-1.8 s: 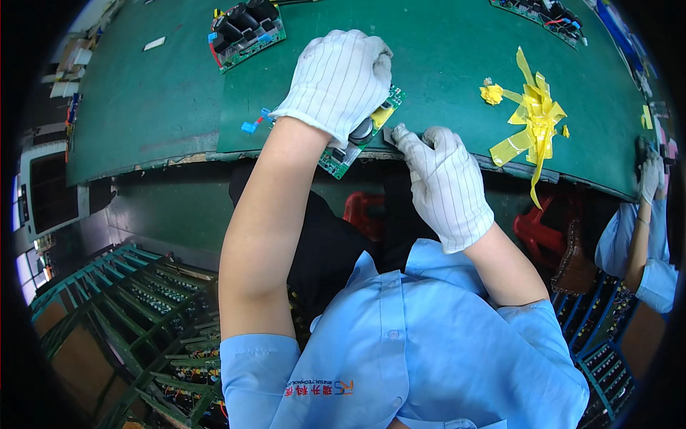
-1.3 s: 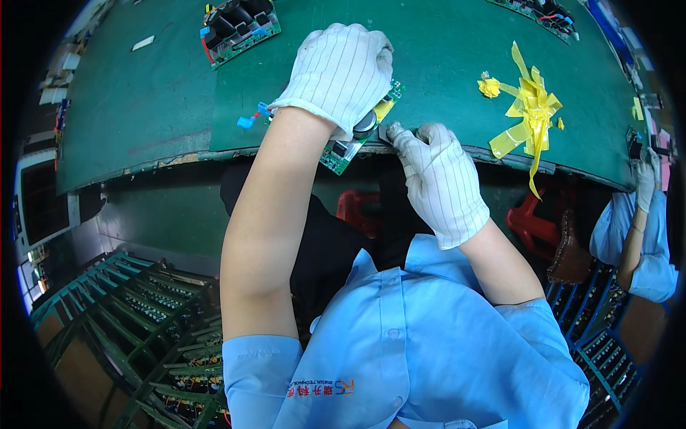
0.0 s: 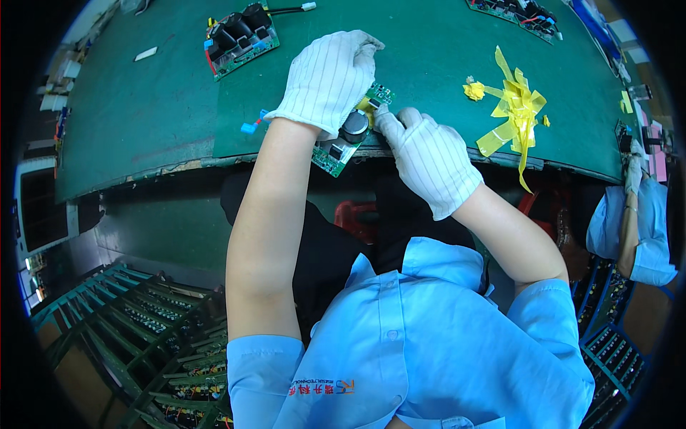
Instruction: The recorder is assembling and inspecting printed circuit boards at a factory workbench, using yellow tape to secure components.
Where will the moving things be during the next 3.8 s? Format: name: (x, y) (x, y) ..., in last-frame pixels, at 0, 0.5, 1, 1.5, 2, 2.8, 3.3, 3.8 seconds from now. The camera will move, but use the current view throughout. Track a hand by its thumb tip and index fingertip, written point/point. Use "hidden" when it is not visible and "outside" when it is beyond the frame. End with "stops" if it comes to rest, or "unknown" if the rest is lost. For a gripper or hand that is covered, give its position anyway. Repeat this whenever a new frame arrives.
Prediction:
green circuit board with capacitors: (343, 127) (338, 120) (334, 119) (326, 111) (334, 109) (327, 104) (343, 111) (343, 113)
small metal blade: (375, 120) hidden hidden hidden hidden hidden (438, 108) (377, 110)
yellow tape strip: (366, 107) (358, 103) (353, 100) (348, 96) (540, 46) (526, 108) hidden hidden
left hand: (367, 47)/(369, 44) (351, 38)/(356, 34) (349, 31)/(356, 31) (320, 20)/(339, 17) (254, 24)/(301, 10) (340, 131)/(338, 108) (283, 68)/(351, 58) (279, 79)/(342, 67)
right hand: (401, 141)/(385, 112) (392, 144)/(375, 113) (375, 125)/(369, 111) (390, 130)/(367, 112) (572, 106)/(556, 70) (538, 162)/(530, 134) (452, 133)/(449, 108) (386, 126)/(389, 108)

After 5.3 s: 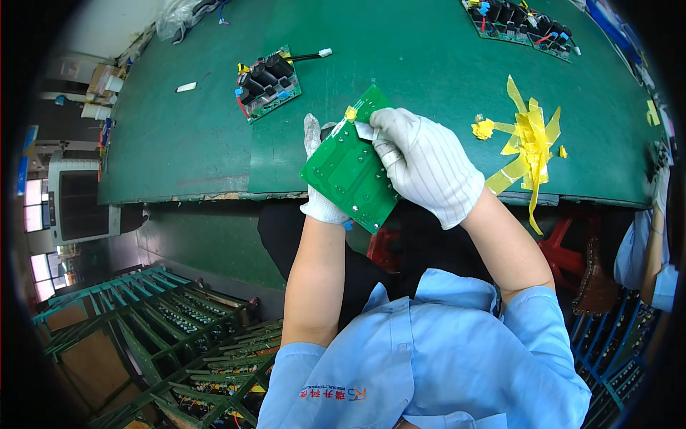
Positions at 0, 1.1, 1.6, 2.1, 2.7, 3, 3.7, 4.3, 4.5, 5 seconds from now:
green circuit board with capacitors: (354, 163) (357, 161) (323, 153) (355, 67) (601, 121) (606, 135) stops
green circuit board with capacitors: (268, 85) (268, 85) (268, 85) (268, 85) (268, 85) (268, 85) (274, 82) (373, 155) (360, 155) (347, 155)
small metal blade: (364, 131) hidden hidden (588, 153) (577, 151) (582, 155) (536, 172) (466, 195) (485, 199) (448, 201)
yellow tape strip: hidden hidden hidden hidden hidden hidden hidden (397, 164) (374, 144) (382, 139)
left hand: (301, 122)/(357, 110) (302, 122)/(360, 109) (286, 138)/(322, 120) (350, 58)/(337, 37) (621, 132)/(612, 111) (567, 55)/(555, 45) (273, 79)/(268, 63) (368, 175)/(390, 157) (422, 202)/(435, 185) (280, 82)/(274, 79)
right hand: (387, 136)/(380, 120) (420, 141)/(405, 107) (552, 162)/(547, 138) (588, 164)/(593, 147) (575, 161)/(584, 150) (580, 163)/(591, 148) (590, 166)/(596, 149) (470, 208)/(471, 172) (485, 216)/(490, 184) (451, 217)/(458, 195)

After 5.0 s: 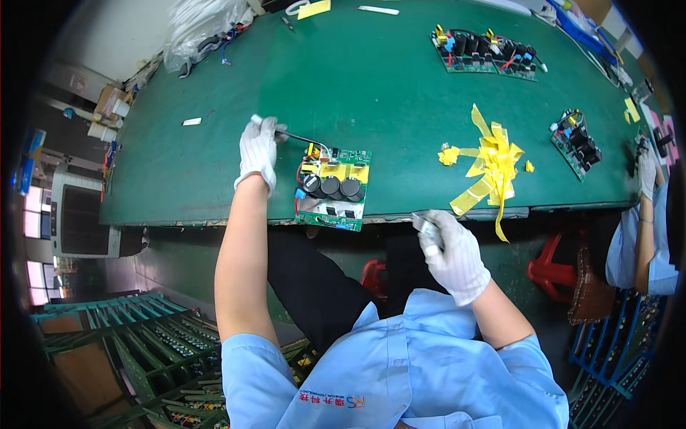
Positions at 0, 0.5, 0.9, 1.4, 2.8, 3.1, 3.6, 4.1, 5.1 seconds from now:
small metal blade: (419, 222) (374, 191) (374, 193) (375, 188) (374, 189) (373, 185) hidden hidden hidden
left hand: (276, 123)/(271, 120) (350, 151)/(351, 148) (353, 148)/(351, 148) (350, 147)/(349, 143) (348, 143)/(348, 141) (348, 143)/(349, 140) (340, 140)/(343, 137) (330, 132)/(330, 123) (309, 134)/(298, 106)
right hand: (422, 236)/(427, 216) (386, 199)/(383, 189) (388, 202)/(384, 191) (390, 196)/(390, 188) (391, 198)/(388, 191) (389, 195)/(383, 181) (386, 192)/(370, 173) (373, 183)/(367, 173) (361, 178)/(368, 170)

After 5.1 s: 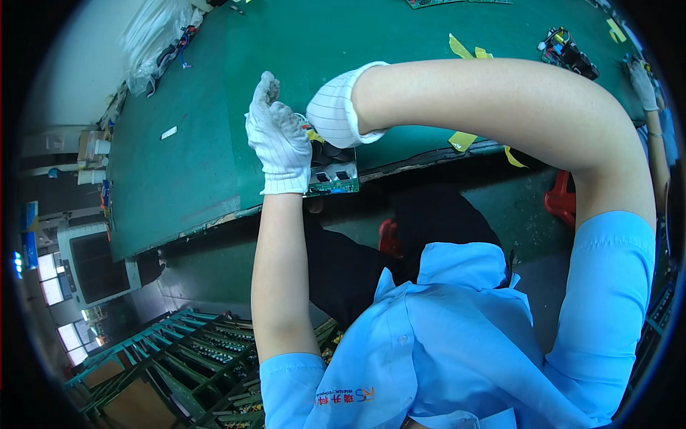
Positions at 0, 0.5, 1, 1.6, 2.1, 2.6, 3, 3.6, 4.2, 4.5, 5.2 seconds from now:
green circuit board with capacitors: (322, 153) (328, 148) (325, 147) (325, 148) (320, 151) (329, 182) (331, 183) stops
small metal blade: hidden hidden hidden hidden (524, 174) (356, 156) (348, 171) (336, 160) (324, 149) stops
yellow tape strip: (314, 135) (342, 87) (505, 83) (505, 94) hidden hidden hidden hidden hidden hidden hidden
left hand: (279, 101)/(263, 79) (285, 99)/(265, 75) (314, 125)/(297, 100) (351, 150)/(331, 141) (334, 143)/(318, 142) (289, 170)/(323, 147) (295, 175)/(327, 153) (284, 175)/(328, 143) (287, 175)/(328, 137) stops
right hand: (348, 133)/(354, 124) (412, 75)/(390, 75) (535, 109)/(519, 95) (535, 135)/(526, 99) (529, 187)/(531, 134) (370, 163)/(364, 151) (363, 176)/(357, 166) (365, 163)/(341, 147) (338, 146)/(319, 132) (337, 149)/(331, 147) (339, 151)/(333, 151)

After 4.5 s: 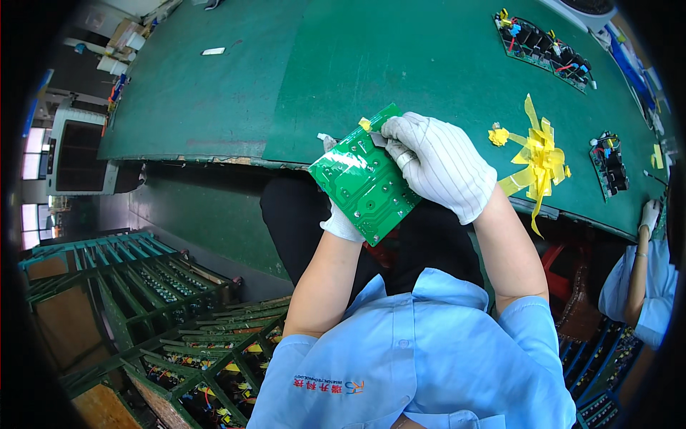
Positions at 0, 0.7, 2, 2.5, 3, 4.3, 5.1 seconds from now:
green circuit board with capacitors: (366, 177) (364, 177) (357, 163) (388, 126) (382, 138) hidden hidden
small metal blade: (378, 139) (378, 142) hidden (465, 183) (438, 160) hidden hidden
small yellow tape tab: (366, 124) (364, 126) (497, 136) hidden hidden hidden hidden
left hand: (321, 140)/(384, 125) (323, 144)/(382, 129) (319, 156)/(351, 142) (416, 126)/(399, 111) (314, 95)/(309, 96) (316, 86)/(317, 102) (204, 358)/(208, 342)
right hand: (396, 144)/(390, 140) (396, 147)/(390, 144) (500, 175)/(497, 150) (451, 197)/(469, 152) (429, 156)/(434, 123) unknown

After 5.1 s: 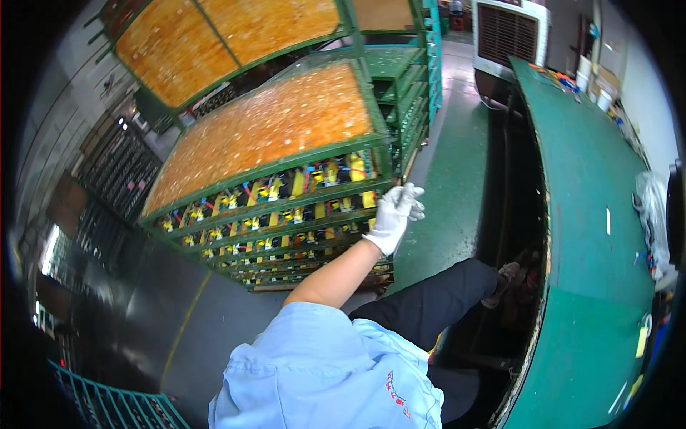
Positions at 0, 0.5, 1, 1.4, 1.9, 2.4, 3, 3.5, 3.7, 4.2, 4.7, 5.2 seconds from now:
small metal blade: hidden hidden hidden hidden hidden hidden hidden hidden (534, 403) (528, 415) (506, 426) (507, 417)
green-framed wooden rack shelf: (273, 134) (270, 131) (273, 113) (266, 28) (252, 33) stops
long circuit board panel with yellow tape: hidden hidden (346, 180) (346, 180) (346, 180) (352, 176) (349, 159) (410, 116) (526, 200) (547, 351) stops
left hand: (409, 188)/(419, 194) (264, 172)/(281, 176) (235, 150)/(260, 155) outside (310, 29)/(302, 32) (361, 159)/(350, 138) (350, 150)/(348, 137) (408, 113)/(420, 98) (538, 204)/(552, 194) (558, 378)/(569, 362) (521, 392)/(534, 387) (522, 393)/(537, 380)

